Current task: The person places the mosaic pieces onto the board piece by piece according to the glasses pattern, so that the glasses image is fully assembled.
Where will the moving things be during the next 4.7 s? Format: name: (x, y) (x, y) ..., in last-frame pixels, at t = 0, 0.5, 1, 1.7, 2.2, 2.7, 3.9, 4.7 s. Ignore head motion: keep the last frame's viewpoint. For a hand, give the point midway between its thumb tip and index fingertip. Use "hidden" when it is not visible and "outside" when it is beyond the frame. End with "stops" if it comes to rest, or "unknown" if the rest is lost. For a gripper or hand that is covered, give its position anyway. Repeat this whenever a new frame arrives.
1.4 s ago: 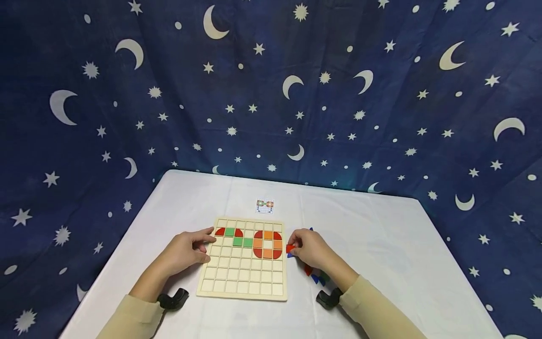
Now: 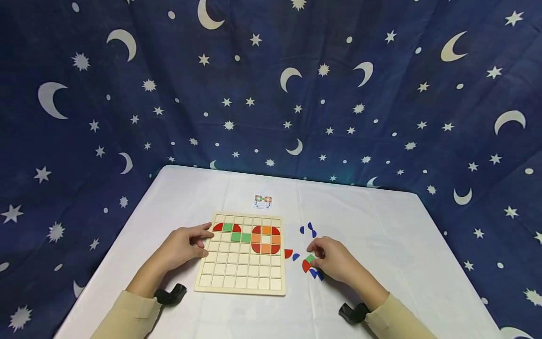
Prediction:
green square tile: (310, 259) (313, 262) (314, 264) (316, 263) (299, 248) (258, 242) (216, 236) (215, 236)
right hand: (312, 261) (313, 266) (314, 267) (318, 267) (302, 248) (260, 240) (221, 237) (219, 238)

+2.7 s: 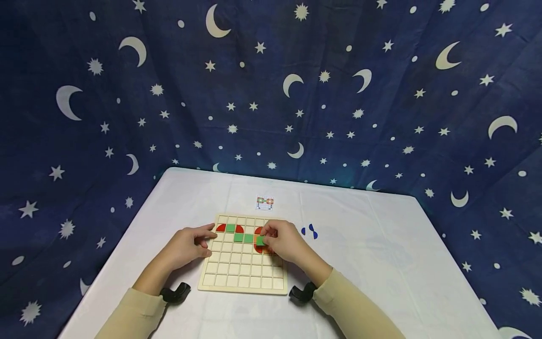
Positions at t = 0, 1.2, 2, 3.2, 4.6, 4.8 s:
green square tile: (261, 242) (220, 236) stops
right hand: (263, 240) (225, 237) (223, 239) (246, 237) (289, 259) (290, 260)

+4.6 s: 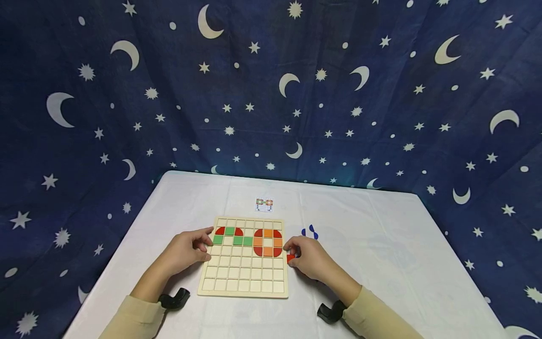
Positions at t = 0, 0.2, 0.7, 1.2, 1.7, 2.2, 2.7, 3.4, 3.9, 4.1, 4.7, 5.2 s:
red quarter-circle tile: (290, 257) (292, 258) (294, 258) (295, 258) (284, 255) (258, 253) (232, 251) (218, 250) stops
right hand: (289, 261) (290, 262) (295, 264) (298, 262) (287, 256) (259, 253) (234, 252) (221, 249) (221, 252) (220, 252) (219, 252) (224, 252)

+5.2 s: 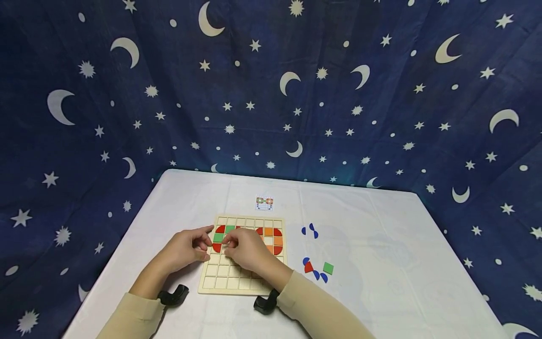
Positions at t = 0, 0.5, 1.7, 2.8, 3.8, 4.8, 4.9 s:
green square tile: (328, 268) (328, 268) (326, 266) (306, 258) (242, 243) (227, 248) (227, 248)
right hand: (225, 250) (249, 259) (327, 268) (308, 261) (242, 247) (228, 251) (228, 250)

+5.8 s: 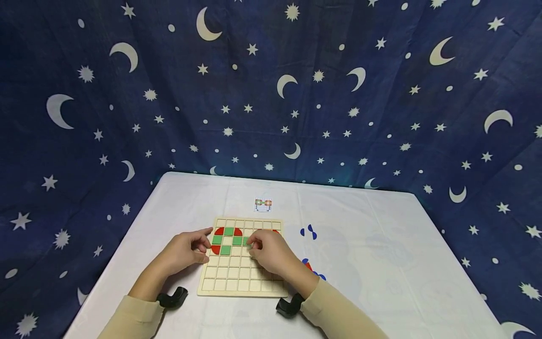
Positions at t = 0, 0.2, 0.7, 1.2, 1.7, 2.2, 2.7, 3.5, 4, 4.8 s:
red quarter-circle tile: (308, 266) (308, 266) (308, 266) (307, 268) (306, 267) (305, 265) (303, 260) (301, 256) (297, 257) (280, 255)
right hand: (250, 250) (262, 252) (298, 255) (309, 269) (308, 272) (303, 270) (299, 264) (293, 262) (290, 263) (280, 258)

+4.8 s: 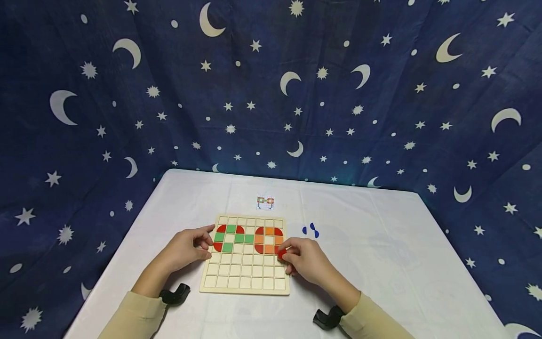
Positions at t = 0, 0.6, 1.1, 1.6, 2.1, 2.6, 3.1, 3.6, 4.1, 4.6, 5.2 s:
red quarter-circle tile: (282, 253) (257, 249) (240, 245) stops
blue semicircle tile: (305, 230) (305, 230) (305, 230) (305, 230) (305, 230) (305, 230) (305, 230) (304, 230) (302, 229) (283, 233) (240, 248)
right hand: (282, 256) (256, 252) (240, 247) (239, 250) (239, 249) (248, 251) (287, 242) (308, 233) (304, 232) (284, 237) (241, 253)

